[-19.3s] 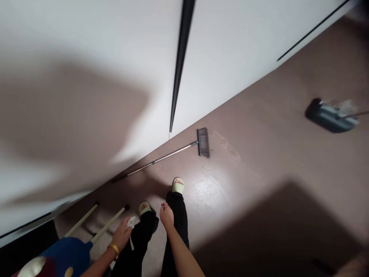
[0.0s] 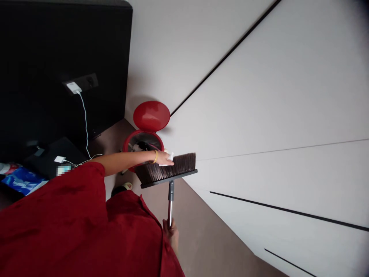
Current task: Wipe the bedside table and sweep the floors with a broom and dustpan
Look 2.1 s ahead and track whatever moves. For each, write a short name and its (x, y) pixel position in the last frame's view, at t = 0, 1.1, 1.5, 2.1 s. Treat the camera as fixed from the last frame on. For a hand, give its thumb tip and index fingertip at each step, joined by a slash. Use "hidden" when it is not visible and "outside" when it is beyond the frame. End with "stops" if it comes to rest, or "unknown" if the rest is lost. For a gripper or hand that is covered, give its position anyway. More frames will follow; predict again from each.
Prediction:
broom with dark bristles and metal handle: (171, 189) (182, 196) (182, 188) (184, 212)
crumpled white tissue: (168, 157) (164, 154) (157, 161) hidden
left hand: (176, 163)/(168, 163) (165, 153)/(162, 154) (166, 161)/(157, 160) (149, 147)/(145, 143)
right hand: (164, 217)/(166, 223) (170, 228)/(170, 232) (170, 217)/(170, 220) (168, 233)/(169, 241)

